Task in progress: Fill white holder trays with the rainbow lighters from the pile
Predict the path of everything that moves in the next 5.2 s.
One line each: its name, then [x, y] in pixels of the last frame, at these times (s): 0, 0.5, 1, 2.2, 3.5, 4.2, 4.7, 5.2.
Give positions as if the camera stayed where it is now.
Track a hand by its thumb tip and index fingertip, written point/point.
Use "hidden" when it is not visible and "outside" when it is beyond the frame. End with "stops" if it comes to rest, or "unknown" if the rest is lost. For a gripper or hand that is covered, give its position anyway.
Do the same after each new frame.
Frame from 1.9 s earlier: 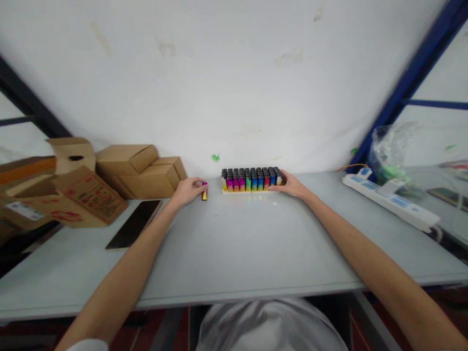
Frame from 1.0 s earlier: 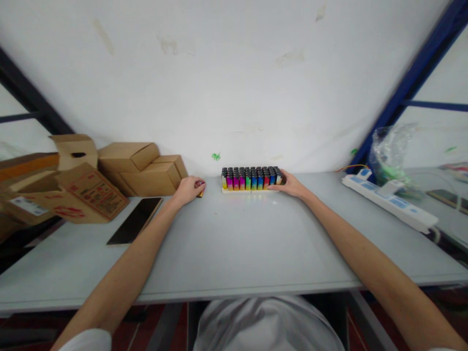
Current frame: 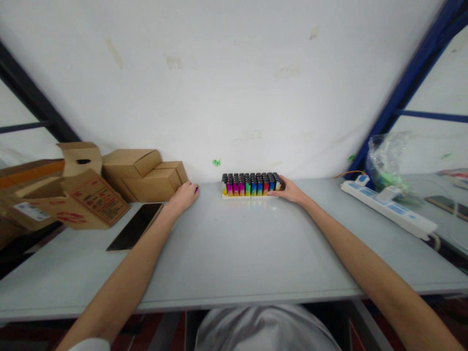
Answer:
pink and gold lighter: [196, 191] hidden hidden [186, 193] stops
red and white gradient lighter pair: [224, 188] [224, 188] [224, 188] hidden [218, 193] [230, 214] stops
left hand: [198, 190]/[198, 192] [196, 190]/[196, 192] [190, 190]/[194, 191] [233, 192]/[231, 175] [223, 193]/[220, 188] [236, 205]/[227, 201] [229, 186]/[227, 177] [226, 178]/[222, 171]

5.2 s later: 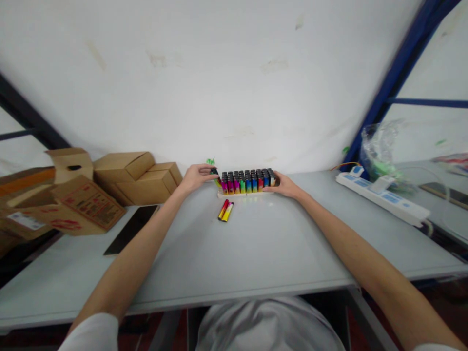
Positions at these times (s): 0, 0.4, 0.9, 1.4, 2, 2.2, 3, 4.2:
red and white gradient lighter pair: [226, 211] [226, 211] [233, 210] [234, 210] [238, 209] [238, 211] [261, 223] [259, 222]
blue and green gradient lighter pair: [217, 179] [209, 200] [221, 212] [221, 212] [226, 213] [226, 213] [247, 224] [245, 221]
left hand: [220, 177]/[216, 169] [212, 196]/[211, 190] [229, 206]/[225, 204] [225, 221]/[223, 199] [232, 229]/[235, 203] [233, 226]/[236, 206] [254, 237]/[254, 216] [228, 187]/[228, 173]
right hand: [264, 190]/[264, 175] [264, 190]/[263, 174] [264, 190]/[264, 175] [272, 192]/[273, 176] [242, 231]/[232, 202] [240, 227]/[230, 204] [262, 239]/[248, 202] [278, 182]/[278, 184]

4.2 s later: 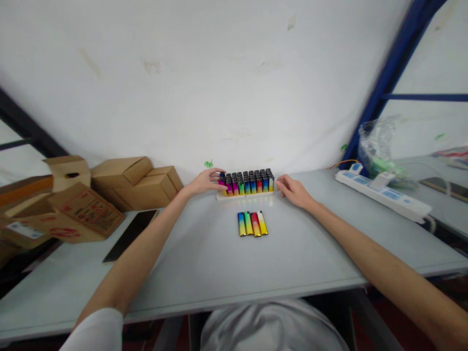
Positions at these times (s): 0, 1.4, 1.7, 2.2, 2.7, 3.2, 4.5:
blue and pink gradient lighter pair: [222, 184] [199, 217] [213, 217] [237, 223] stops
pink and white gradient lighter pair: hidden hidden hidden hidden [223, 183] [222, 183] [244, 216]
left hand: [226, 189]/[226, 175] [204, 207]/[197, 208] [218, 209]/[211, 209] [239, 209]/[233, 214] [226, 193]/[226, 176] [224, 186]/[221, 178] [246, 214]/[245, 210]

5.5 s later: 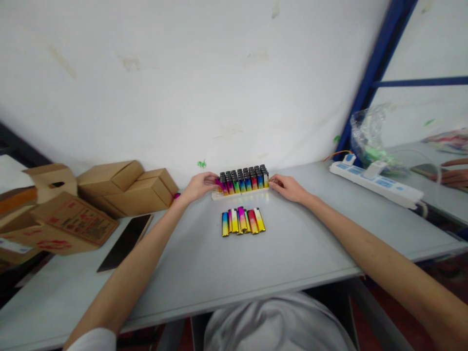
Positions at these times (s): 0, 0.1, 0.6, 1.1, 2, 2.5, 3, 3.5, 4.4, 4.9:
pink gradient lighter pair: [219, 184] [219, 184] [224, 205] [234, 222] stops
pink and green gradient lighter pair: hidden hidden hidden hidden [223, 183] [218, 181] [218, 192] [234, 213] [229, 223] [229, 223]
left hand: [222, 187]/[219, 179] [222, 185]/[218, 180] [230, 202]/[225, 194] [240, 208]/[237, 208] [229, 192]/[231, 176] [223, 185]/[220, 175] [223, 193]/[219, 186] [243, 215]/[235, 203] [225, 189]/[220, 172] [227, 185]/[223, 178]

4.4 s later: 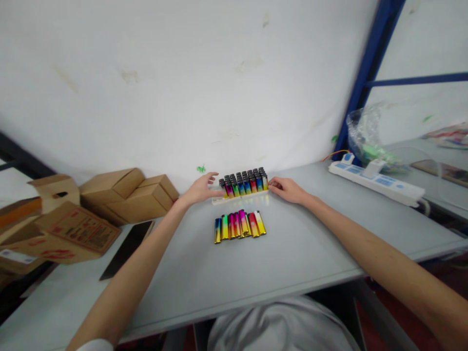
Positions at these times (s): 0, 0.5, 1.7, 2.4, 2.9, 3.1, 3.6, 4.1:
white and gold lighter: hidden [223, 186] [253, 212] [269, 220] stops
green and gold lighter: hidden hidden [224, 188] [223, 187] [222, 186] [218, 180] [253, 214] [258, 221]
left hand: [225, 193]/[219, 176] [226, 189]/[223, 182] [259, 213]/[254, 208] [231, 189]/[225, 190] [227, 191]/[224, 184] [221, 183]/[215, 178] [260, 214]/[255, 203] [249, 201]/[240, 204]

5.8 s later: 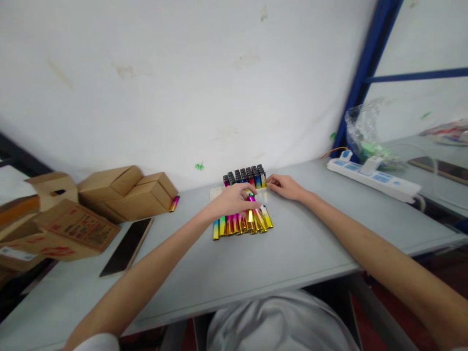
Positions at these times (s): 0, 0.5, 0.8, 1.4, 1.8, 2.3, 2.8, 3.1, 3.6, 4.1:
white and gold lighter: [266, 216] [266, 216] [272, 216] [277, 213] stops
pink gradient lighter pair: [252, 206] [259, 209] [260, 210] [268, 211] stops
left hand: [262, 206]/[257, 197] [267, 208]/[259, 205] [268, 206]/[257, 204] [278, 222]/[266, 195] [276, 238]/[274, 207] [270, 230]/[270, 204] [260, 239]/[261, 206] [260, 234]/[260, 208] [231, 187]/[228, 179] [230, 190]/[226, 177]
right hand: [268, 185]/[267, 186] [268, 185]/[267, 186] [268, 185]/[266, 186] [269, 185]/[270, 186] [268, 194]/[274, 199] [263, 201]/[267, 205] [262, 200]/[267, 205] [260, 200]/[266, 205] [261, 198]/[268, 204] [264, 194]/[268, 199]

